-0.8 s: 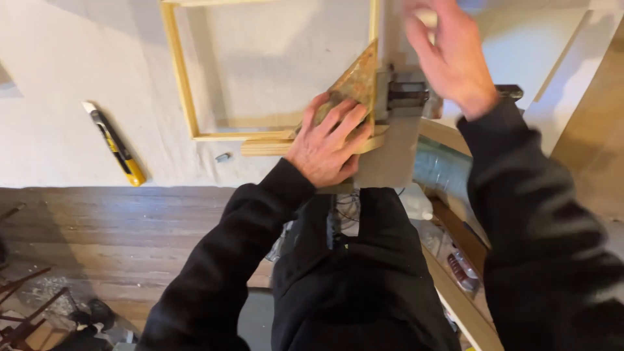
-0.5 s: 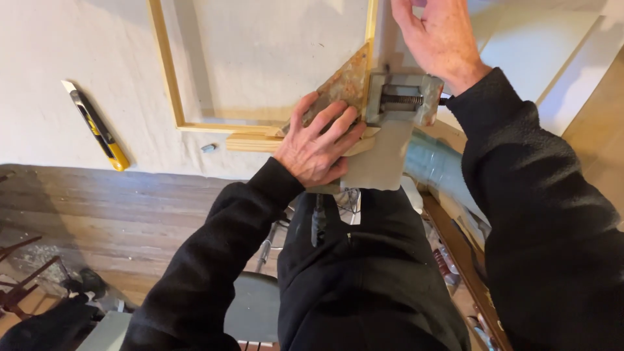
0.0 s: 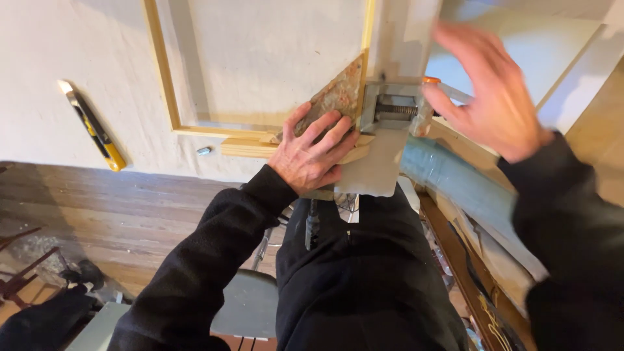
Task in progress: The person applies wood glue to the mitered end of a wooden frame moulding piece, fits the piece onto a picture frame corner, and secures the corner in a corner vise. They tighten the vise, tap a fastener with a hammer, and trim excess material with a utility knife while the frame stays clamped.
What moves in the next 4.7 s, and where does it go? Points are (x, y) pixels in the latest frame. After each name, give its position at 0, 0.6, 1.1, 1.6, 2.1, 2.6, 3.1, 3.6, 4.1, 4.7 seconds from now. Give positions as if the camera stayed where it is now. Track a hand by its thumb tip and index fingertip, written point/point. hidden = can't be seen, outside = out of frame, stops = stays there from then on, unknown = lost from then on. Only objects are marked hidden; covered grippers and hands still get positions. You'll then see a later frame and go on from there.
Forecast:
black vise screw handle: (479, 118) (471, 111) (471, 112) (469, 114) (466, 111) (464, 117) (470, 106) (470, 106) hidden hidden
black vise screw handle: (312, 230) (312, 230) (312, 230) (312, 230) (312, 230) (312, 230) (327, 227) (328, 230) hidden hidden
short mitered wooden moulding piece: (283, 148) (283, 148) (283, 148) (283, 148) (283, 148) (283, 148) (283, 148) (283, 148) (301, 154) (290, 155)
left hand: (337, 169)/(355, 133) (338, 164)/(356, 130) (336, 165)/(354, 132) (334, 165)/(352, 131) (335, 165)/(352, 133) (335, 165)/(349, 131) (341, 163)/(354, 130) (341, 154)/(356, 126) (262, 144)/(273, 125) (259, 147)/(272, 139)
right hand: (424, 88)/(441, 30) (482, 105)/(476, 113) (476, 124)/(481, 101) (482, 104)/(483, 126) (454, 112)/(464, 109) (447, 119)/(467, 106) (333, 221)/(311, 228) (317, 214)/(351, 207) (307, 182)/(364, 162) (317, 184)/(356, 168)

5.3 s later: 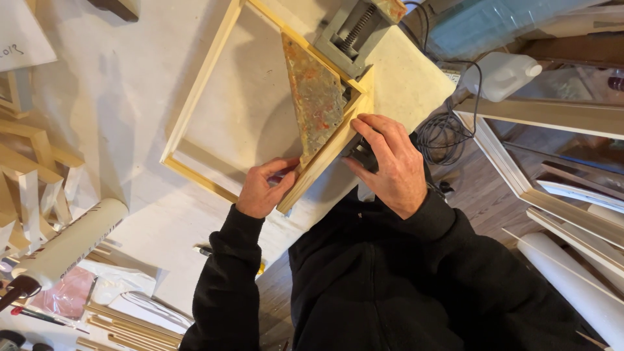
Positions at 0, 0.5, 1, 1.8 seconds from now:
short mitered wooden moulding piece: (326, 155) (323, 158) (319, 163) (316, 165)
right hand: (349, 162)/(356, 121) (365, 117)/(378, 98) (366, 107)/(375, 101) (371, 112)/(391, 90)

